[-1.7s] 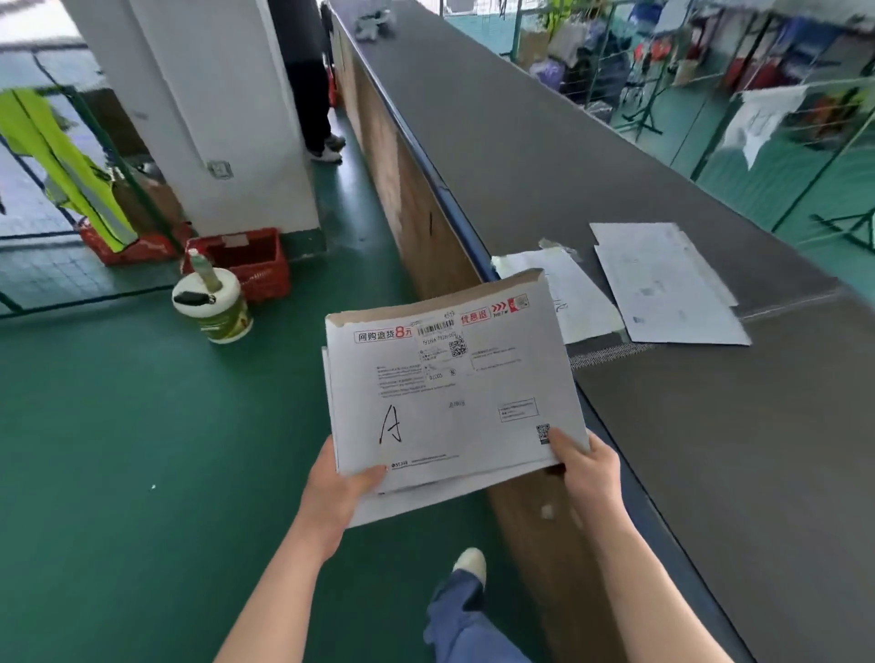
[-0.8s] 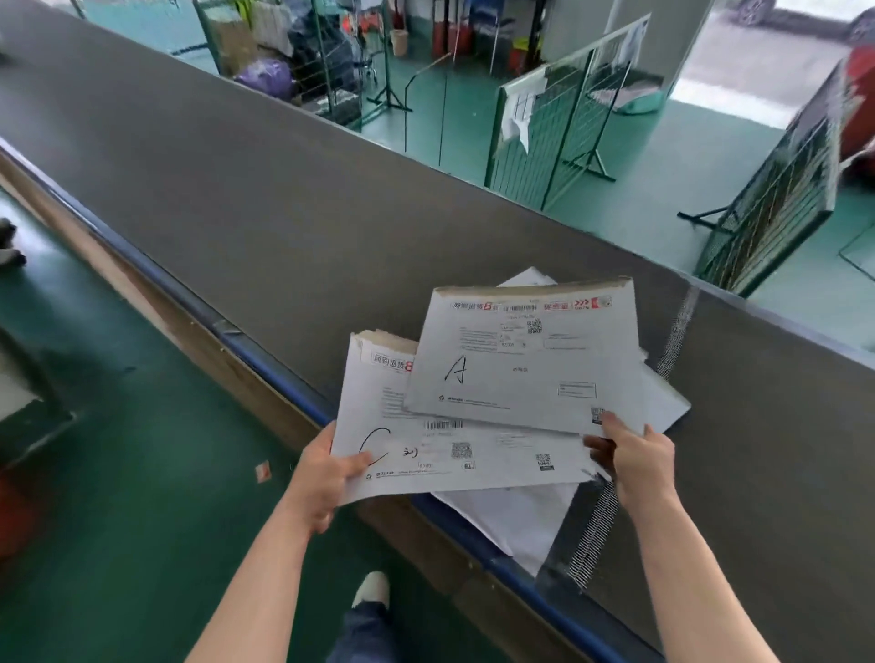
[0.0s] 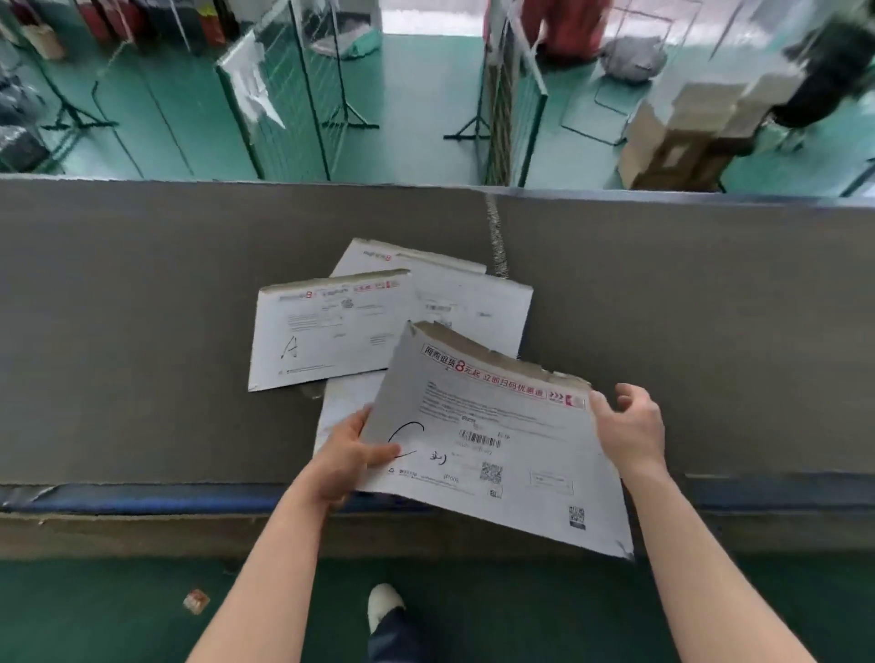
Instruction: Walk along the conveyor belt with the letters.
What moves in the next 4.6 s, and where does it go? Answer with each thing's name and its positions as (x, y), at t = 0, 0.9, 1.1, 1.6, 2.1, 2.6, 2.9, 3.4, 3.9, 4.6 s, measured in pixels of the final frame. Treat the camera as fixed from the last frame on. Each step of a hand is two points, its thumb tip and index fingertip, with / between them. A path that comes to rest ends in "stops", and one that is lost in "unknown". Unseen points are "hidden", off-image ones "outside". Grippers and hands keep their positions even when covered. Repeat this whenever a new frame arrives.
white envelope marked C with one handwritten character: (492, 437) outside outside outside outside outside outside outside outside outside
left hand: (404, 459)/(398, 416) outside outside outside outside outside outside outside outside outside
right hand: (595, 389)/(617, 384) outside outside outside outside outside outside outside outside outside

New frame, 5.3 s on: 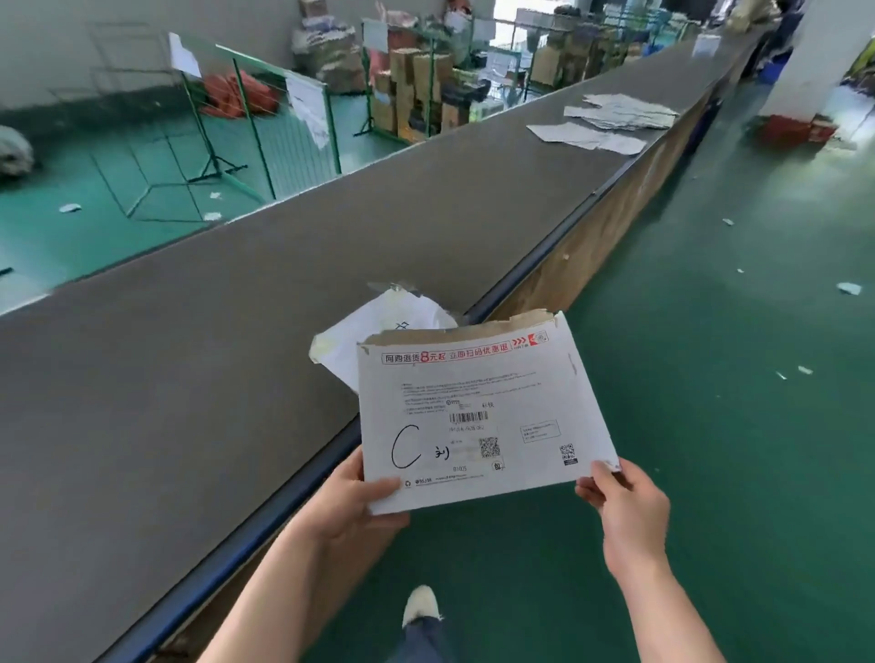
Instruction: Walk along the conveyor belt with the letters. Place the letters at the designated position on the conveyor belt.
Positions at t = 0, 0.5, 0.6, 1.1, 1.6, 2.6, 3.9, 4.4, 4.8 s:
white envelope marked C with one handwritten character: (481, 413) (384, 309) (369, 299) (328, 246) (345, 269) hidden hidden hidden hidden
left hand: (399, 490)/(403, 456) (336, 366)/(330, 351) (324, 361)/(316, 347) (300, 313)/(270, 303) (412, 272)/(408, 270) (664, 208)/(668, 210) (707, 120)/(709, 122) (691, 99)/(692, 100) (705, 100)/(704, 102)
right hand: (597, 468)/(589, 465) (470, 315)/(465, 314) (450, 300)/(446, 301) (408, 244)/(403, 249) (466, 268)/(465, 276) (698, 225)/(691, 228) (740, 119)/(735, 119) (716, 108)/(711, 109) (730, 103)/(727, 104)

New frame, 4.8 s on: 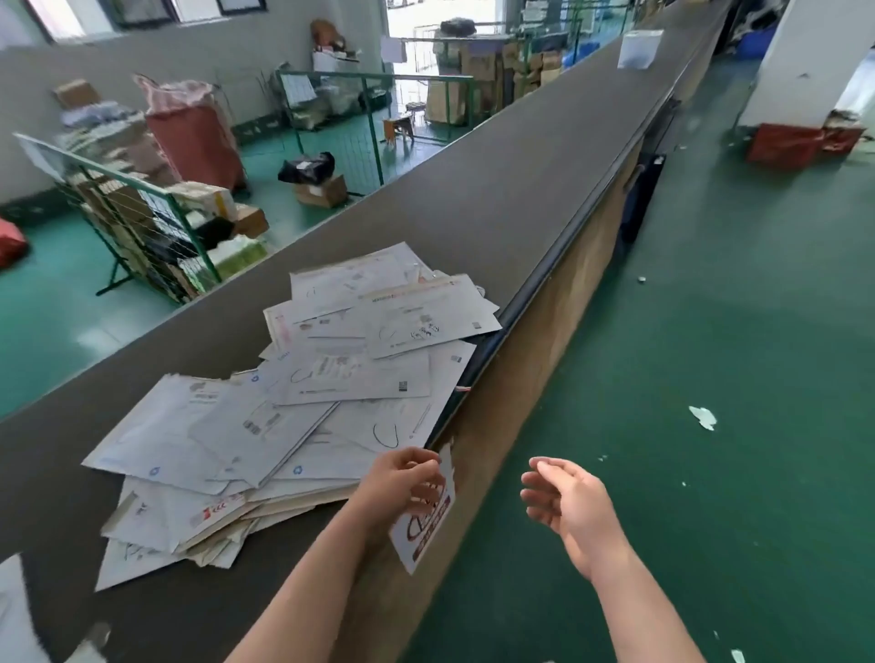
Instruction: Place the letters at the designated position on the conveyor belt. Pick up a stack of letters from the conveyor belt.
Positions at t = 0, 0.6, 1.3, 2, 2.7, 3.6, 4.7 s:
white envelope marked C with a large signature: (427, 314) (427, 314) (428, 314) (409, 329) (379, 377) (404, 375) (375, 374)
white envelope marked D with a slanted label: (358, 278) (358, 278) (358, 278) (358, 278) (386, 290) (387, 327) (361, 316)
left hand: (435, 465)/(439, 467) (399, 371)/(401, 369) (393, 332)/(378, 342) (399, 356)/(390, 356) (382, 397)/(373, 397) (389, 397)/(384, 395) (348, 402)/(338, 399)
right hand: (542, 471)/(529, 472) (475, 355)/(469, 359) (473, 315)/(465, 314) (427, 291)/(420, 290) (421, 307)/(430, 317) (425, 310)/(434, 291) (405, 305)/(394, 300)

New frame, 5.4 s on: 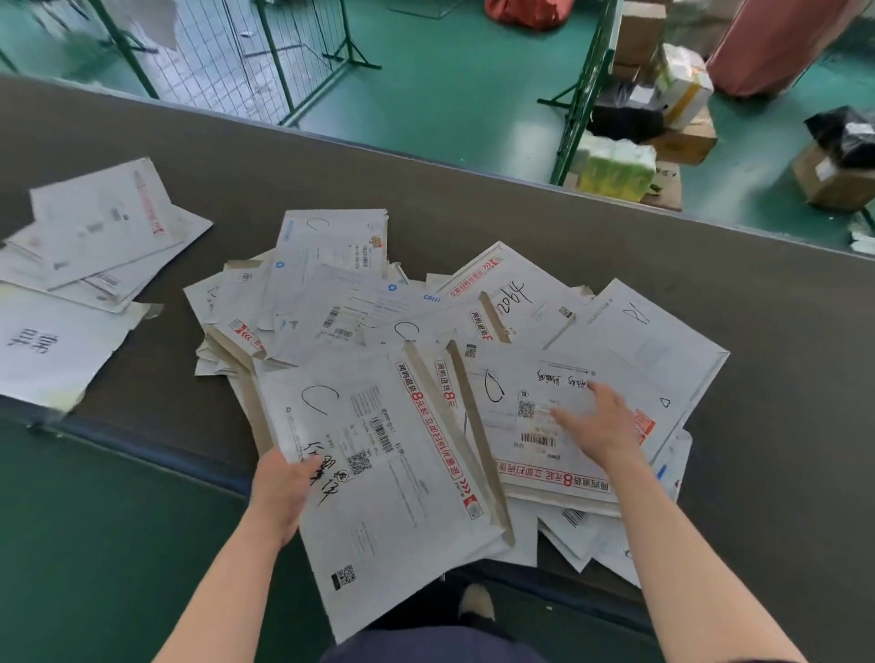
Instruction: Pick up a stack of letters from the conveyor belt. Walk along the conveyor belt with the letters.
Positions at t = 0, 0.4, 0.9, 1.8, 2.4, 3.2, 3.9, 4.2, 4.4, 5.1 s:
white envelope marked C with a large signature: (383, 478) (368, 496) (348, 534) outside outside outside outside outside outside outside
white envelope marked D with a slanted label: (455, 444) (499, 559) (495, 580) hidden hidden hidden hidden hidden hidden outside
white envelope marked D with handwritten names: (554, 417) (496, 461) (472, 467) (63, 517) outside outside (171, 192) (185, 213) stops
left hand: (320, 460)/(323, 439) (320, 497)/(312, 476) (289, 551)/(281, 526) outside outside outside outside outside outside outside
right hand: (549, 408)/(586, 390) (543, 448)/(561, 425) (518, 458)/(531, 439) (43, 540)/(37, 528) outside outside (46, 213)/(61, 208) (27, 230)/(41, 248) outside outside

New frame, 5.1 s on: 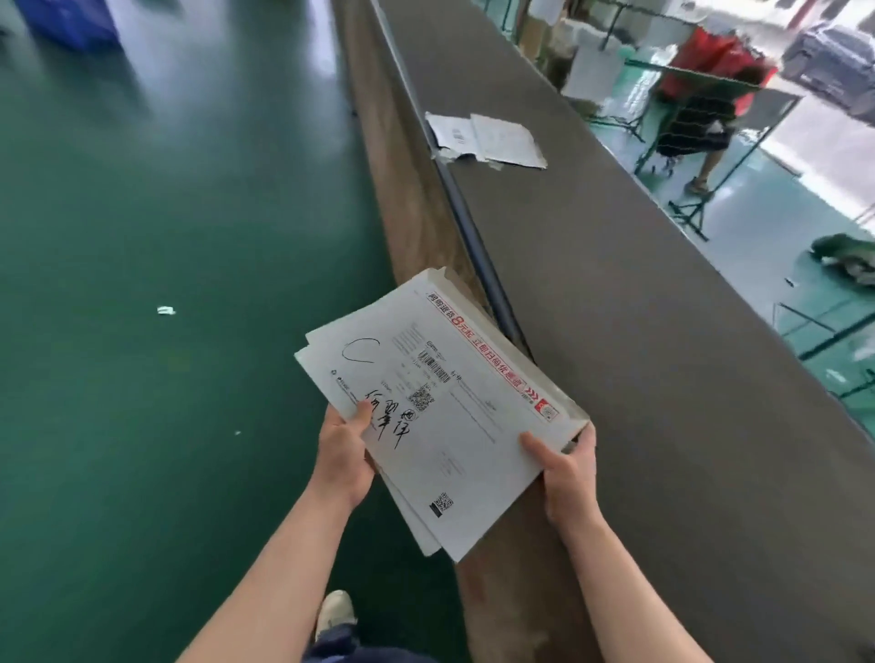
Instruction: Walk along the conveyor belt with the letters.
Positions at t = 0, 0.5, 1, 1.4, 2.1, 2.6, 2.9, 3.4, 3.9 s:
white envelope marked C with a large signature: (440, 407) (348, 344) (406, 237) (375, 158) (501, 132) (546, 161) stops
white envelope marked D with a slanted label: (417, 519) (371, 441) (422, 310) (396, 219) (431, 130) (460, 127) (459, 134) (489, 169) (506, 278)
left hand: (367, 403)/(371, 388) (302, 351)/(300, 332) (346, 186)/(345, 195) (321, 142)/(324, 128) (386, 78)/(393, 78) (429, 74)/(436, 72) (433, 81)/(439, 81) (461, 90)/(467, 94) (490, 162)/(495, 171)
right hand: (521, 442)/(551, 418) (409, 319)/(415, 311) (465, 214)/(466, 210) (424, 158)/(421, 163) (501, 125)/(504, 125) (526, 159)/(533, 173) (501, 142)/(493, 148) (480, 129)/(480, 140) (441, 225)/(443, 239)

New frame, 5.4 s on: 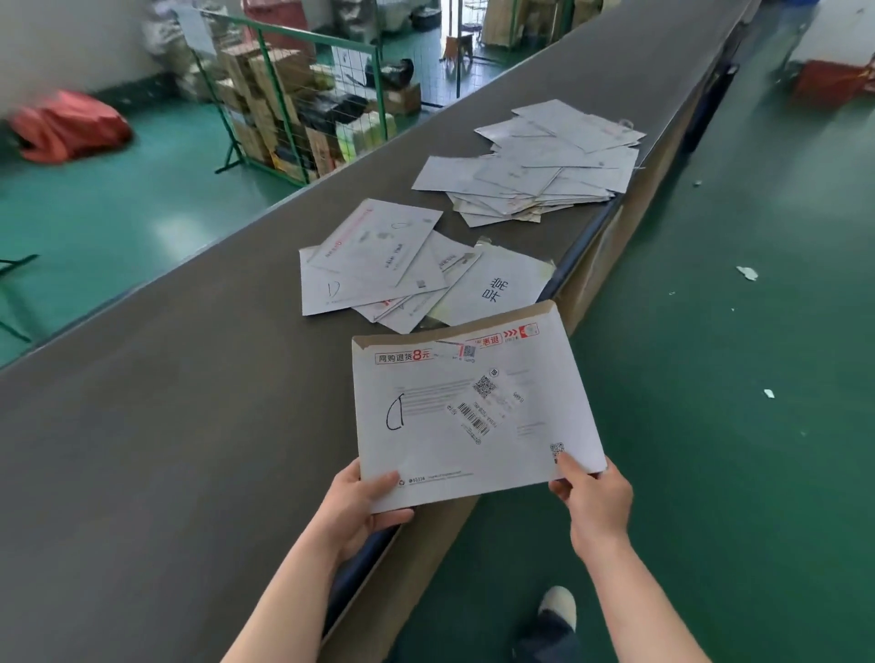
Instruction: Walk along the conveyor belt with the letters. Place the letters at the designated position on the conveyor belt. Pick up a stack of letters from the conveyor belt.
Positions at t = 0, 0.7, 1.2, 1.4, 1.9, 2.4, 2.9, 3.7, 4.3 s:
white envelope marked D with a slanted label: (474, 406) (372, 292) (321, 334) (327, 310) stops
white envelope with blue print marked C: (524, 170) (524, 170) (524, 170) (524, 170) (524, 170) (524, 170) (520, 168) (535, 176) (546, 196)
left hand: (399, 480)/(398, 461) (387, 344)/(372, 336) (391, 337)/(354, 345) (472, 271)/(442, 272) (631, 191)/(606, 187) (595, 171)/(578, 175) (559, 177)/(529, 174) (586, 181)/(576, 187) (563, 204)/(544, 218)
right hand: (561, 458)/(565, 451) (471, 249)/(470, 251) (518, 256)/(511, 255) (574, 240)/(569, 239) (695, 199)/(691, 198) (667, 161)/(663, 161) (599, 152)/(595, 156) (574, 161)/(574, 159) (573, 173)/(561, 181)

